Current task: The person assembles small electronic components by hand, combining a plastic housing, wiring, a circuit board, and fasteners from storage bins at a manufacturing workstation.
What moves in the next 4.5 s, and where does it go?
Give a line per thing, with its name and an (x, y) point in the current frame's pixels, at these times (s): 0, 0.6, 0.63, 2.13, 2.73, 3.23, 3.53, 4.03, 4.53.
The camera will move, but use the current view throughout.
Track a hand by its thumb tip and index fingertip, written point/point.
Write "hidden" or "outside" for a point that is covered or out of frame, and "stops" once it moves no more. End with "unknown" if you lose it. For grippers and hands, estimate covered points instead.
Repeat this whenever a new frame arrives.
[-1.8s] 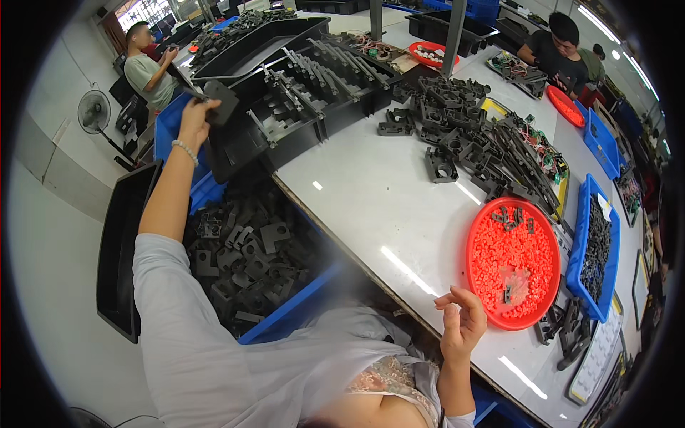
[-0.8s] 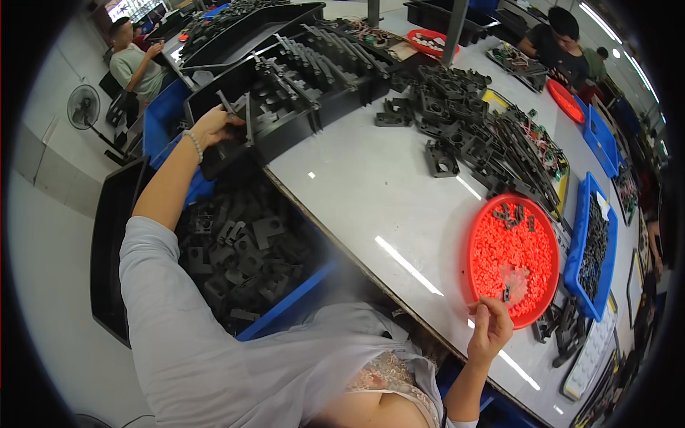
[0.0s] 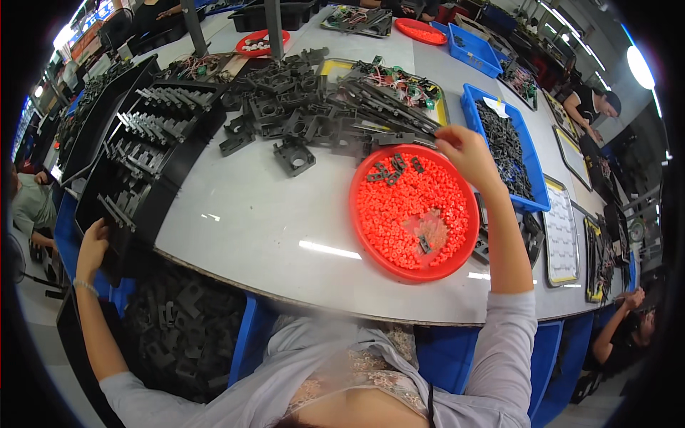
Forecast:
gray plastic housing with round hole: (293, 157) (293, 157) (293, 157) (300, 238) (312, 244) (310, 236) (311, 239) (315, 236) (343, 216)
long gray plate with wired circuit boards: hidden (374, 84) (369, 79) (478, 54) (512, 37) (530, 36) (506, 41) (510, 69) (573, 109)
left hand: (101, 242)/(103, 219) (285, 196)/(277, 167) (291, 191)/(281, 161) (259, 210)/(309, 226) (291, 223)/(315, 225) (294, 234)/(310, 226) (289, 229)/(309, 223) (295, 214)/(313, 210) (330, 180)/(349, 191)
right hand: (436, 143)/(437, 135) (372, 89)/(380, 77) (366, 86)/(371, 73) (469, 31)/(472, 41) (499, 37)/(501, 41) (514, 25)/(512, 21) (512, 41)/(515, 37) (509, 75)/(509, 70) (575, 101)/(565, 92)

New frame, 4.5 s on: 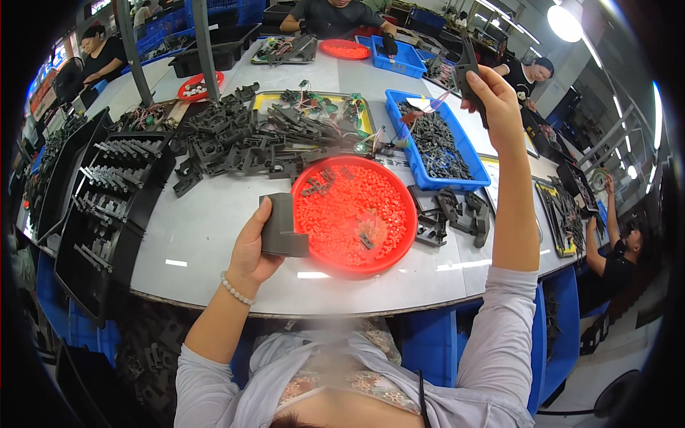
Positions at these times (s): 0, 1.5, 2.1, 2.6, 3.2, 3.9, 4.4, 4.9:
gray plastic housing with round hole: (281, 227) (287, 285) (280, 272) (275, 275) (295, 280) (286, 279) (253, 272) (271, 277)
long gray plate with wired circuit boards: (470, 81) (297, 254) (307, 245) (298, 271) (297, 281) (289, 270) (215, 254) (241, 264)
left hand: (263, 197)/(281, 204) (293, 287)/(282, 234) (295, 301)/(272, 238) (305, 304)/(283, 246) (322, 307)/(307, 263) (311, 300)/(302, 268) (252, 269)/(253, 233) (272, 271)/(266, 247)
right hand: (469, 74)/(460, 70) (302, 270)/(302, 261) (295, 266)/(295, 255) (309, 281)/(309, 268) (318, 289)/(317, 271) (336, 266)/(322, 250) (371, 240)/(371, 230) (379, 229)/(378, 221)

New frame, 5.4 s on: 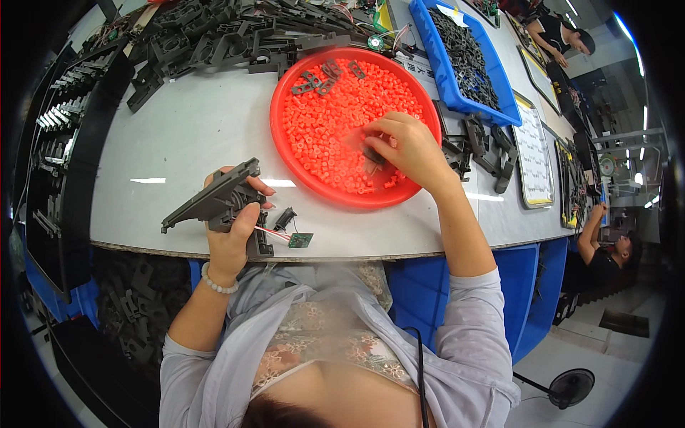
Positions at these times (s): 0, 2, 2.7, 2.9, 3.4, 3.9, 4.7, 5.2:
gray plastic housing with round hole: (244, 217) (242, 216) (243, 217) (240, 216) (242, 214) (236, 211) (226, 207) (240, 204)
long gray plate with wired circuit boards: (212, 197) (213, 194) (214, 193) (212, 192) (215, 189) (209, 189) (206, 236) (230, 224)
small dark button holder: (375, 156) (375, 156) (375, 156) (375, 156) (372, 151) (369, 150) (267, 198) (269, 192)
small red button: hidden (375, 119) (377, 113) (383, 125) (372, 153) hidden hidden hidden
left hand: (253, 203)/(241, 170) (253, 199)/(243, 169) (255, 199)/(243, 168) (253, 199)/(242, 168) (255, 197)/(243, 166) (249, 195)/(237, 163) (249, 279)/(239, 135) (268, 269)/(253, 147)
right hand: (376, 139)/(373, 129) (381, 120)/(381, 115) (393, 126)/(386, 114) (395, 138)/(387, 132) (387, 159)/(381, 149) (382, 158)/(373, 146) (305, 222)/(291, 204) (296, 223)/(281, 207)

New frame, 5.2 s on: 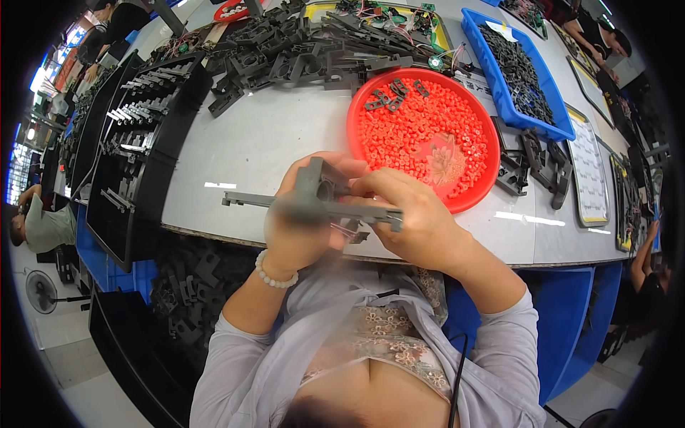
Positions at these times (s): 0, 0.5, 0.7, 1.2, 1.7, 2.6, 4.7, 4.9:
gray plastic housing with round hole: (321, 194) (295, 181) (302, 183) (283, 179) (285, 183) (296, 197) (299, 205) (302, 214)
long gray plate with wired circuit boards: (311, 210) (238, 173) (246, 177) (240, 178) (244, 186) (263, 217) (259, 248) (278, 264)
small dark button holder: (345, 190) (332, 183) (340, 189) (317, 176) (320, 180) hidden hidden hidden
small red button: hidden (339, 183) (346, 189) (322, 175) (327, 180) hidden hidden hidden
small red button: hidden (328, 183) (335, 189) (312, 176) (315, 179) hidden hidden hidden
left hand: (341, 247)/(333, 150) (279, 212)/(300, 117) (297, 204)/(308, 118) (295, 176)/(285, 123) (298, 185)/(288, 127) (307, 195)/(300, 139) (310, 226)/(297, 158) (328, 245)/(308, 169)
right hand: (367, 219)/(355, 204) (362, 214)/(352, 174) (337, 240)/(320, 225) (344, 244)/(345, 212) (355, 225)/(359, 203) (353, 199)/(350, 184) (347, 217)/(347, 193) (344, 218)/(344, 194)

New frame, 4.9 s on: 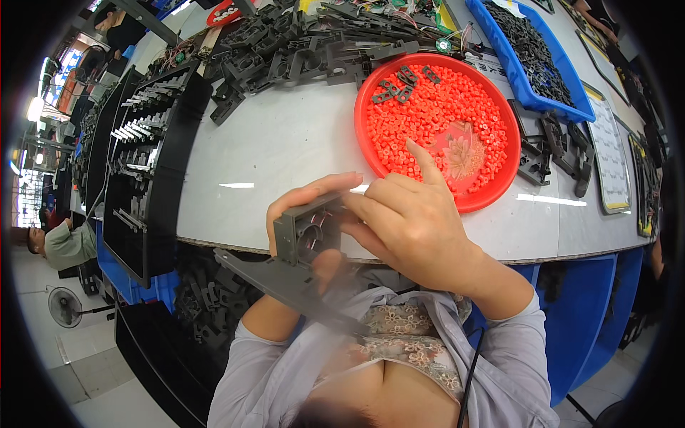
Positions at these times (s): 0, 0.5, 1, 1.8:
gray plastic housing with round hole: (308, 233) (308, 228) (303, 217) (329, 221)
long gray plate with wired circuit boards: (287, 288) (269, 268) (248, 243) (307, 221)
left hand: (338, 266)/(311, 182) (323, 243)/(308, 170) (295, 220)/(299, 151) (296, 276)/(348, 166)
right hand: (357, 227)/(354, 203) (359, 230)/(365, 210) (403, 214)/(383, 178) (352, 240)/(350, 219)

